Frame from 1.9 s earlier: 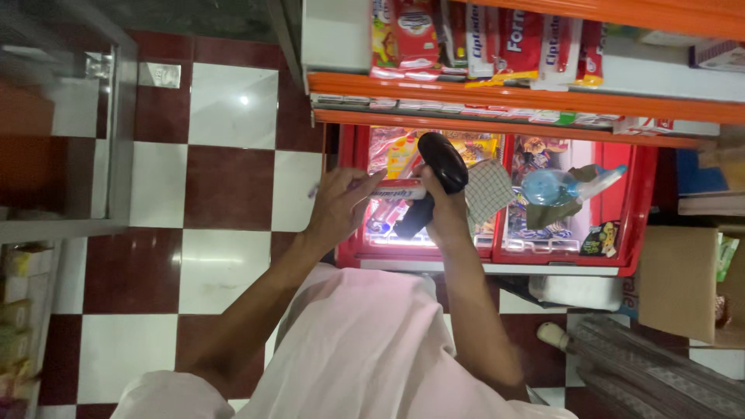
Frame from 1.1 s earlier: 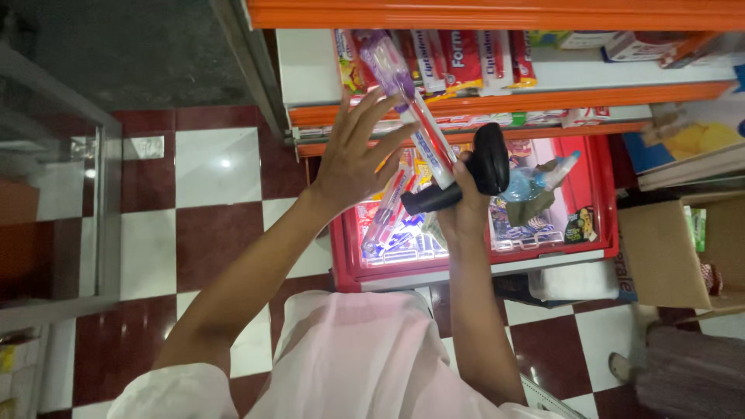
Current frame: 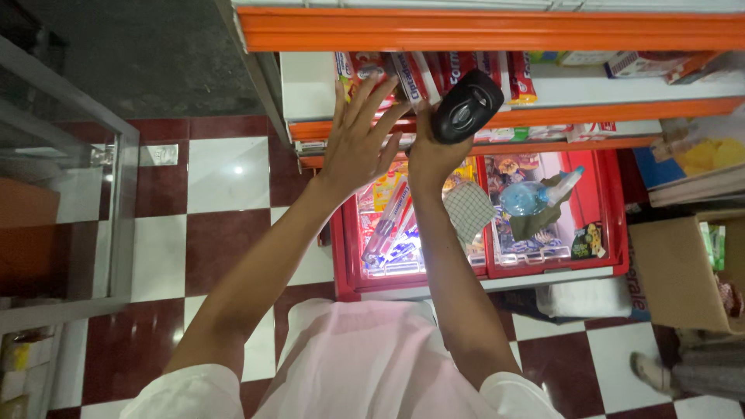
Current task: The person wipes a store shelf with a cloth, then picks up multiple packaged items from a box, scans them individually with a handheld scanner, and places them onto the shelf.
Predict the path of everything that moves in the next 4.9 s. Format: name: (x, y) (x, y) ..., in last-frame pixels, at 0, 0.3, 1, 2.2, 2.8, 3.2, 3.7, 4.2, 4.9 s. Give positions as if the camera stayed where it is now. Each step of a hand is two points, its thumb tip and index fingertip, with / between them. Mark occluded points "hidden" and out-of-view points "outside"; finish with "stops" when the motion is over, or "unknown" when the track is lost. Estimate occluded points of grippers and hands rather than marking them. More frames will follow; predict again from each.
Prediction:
black handheld barcode scanner: (464, 108) (466, 158) (422, 233) (398, 247) (436, 234) (449, 234) (503, 166) (489, 106) (486, 117)
Ciptadent toothbrush pack: (385, 223) (385, 223) (400, 211) (375, 242) (382, 236) (371, 213) (451, 115) (437, 78) (432, 98)
left hand: (401, 136)/(406, 104) (399, 188)/(401, 173) (386, 235)/(384, 232) (378, 245)/(375, 230) (378, 242)/(373, 222) (391, 238)/(403, 231) (418, 151)/(428, 131) (419, 102)/(423, 79) (411, 122)/(414, 107)
right hand: (423, 103)/(441, 103) (434, 156)/(442, 154) (404, 238)/(414, 229) (378, 258)/(384, 254) (426, 233)/(423, 228) (424, 262)/(434, 222) (469, 171)/(485, 151) (448, 115)/(470, 94) (449, 115)/(461, 112)

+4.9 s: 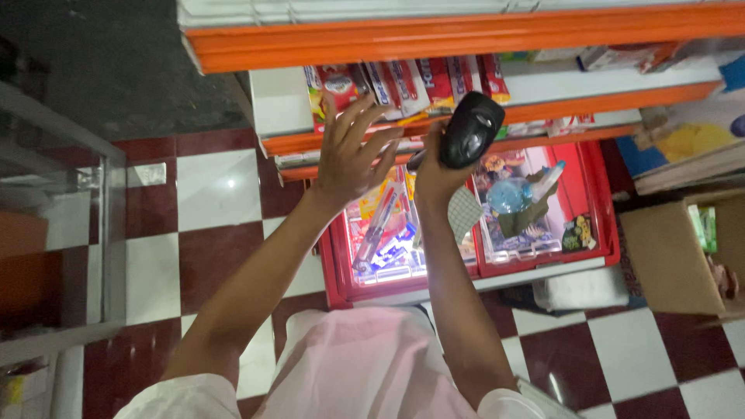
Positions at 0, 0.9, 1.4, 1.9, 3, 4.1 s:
black handheld barcode scanner: (469, 132) (427, 245) (424, 239) (427, 242) (395, 239) (423, 238)
Ciptadent toothbrush pack: (378, 223) (386, 226) (397, 246) (377, 237) (377, 229) (388, 227)
checkered cloth: (462, 213) (462, 213) (396, 249) (398, 240) (371, 277) hidden
left hand: (392, 142)/(394, 128) (386, 242)/(375, 230) (395, 246)/(398, 240) (376, 243)/(385, 228) (379, 243)/(386, 231) (386, 242)/(387, 221)
right hand: (432, 131)/(444, 127) (412, 255)/(426, 247) (406, 249)/(415, 231) (412, 259)/(421, 233) (376, 248)/(378, 246) (397, 250)/(401, 247)

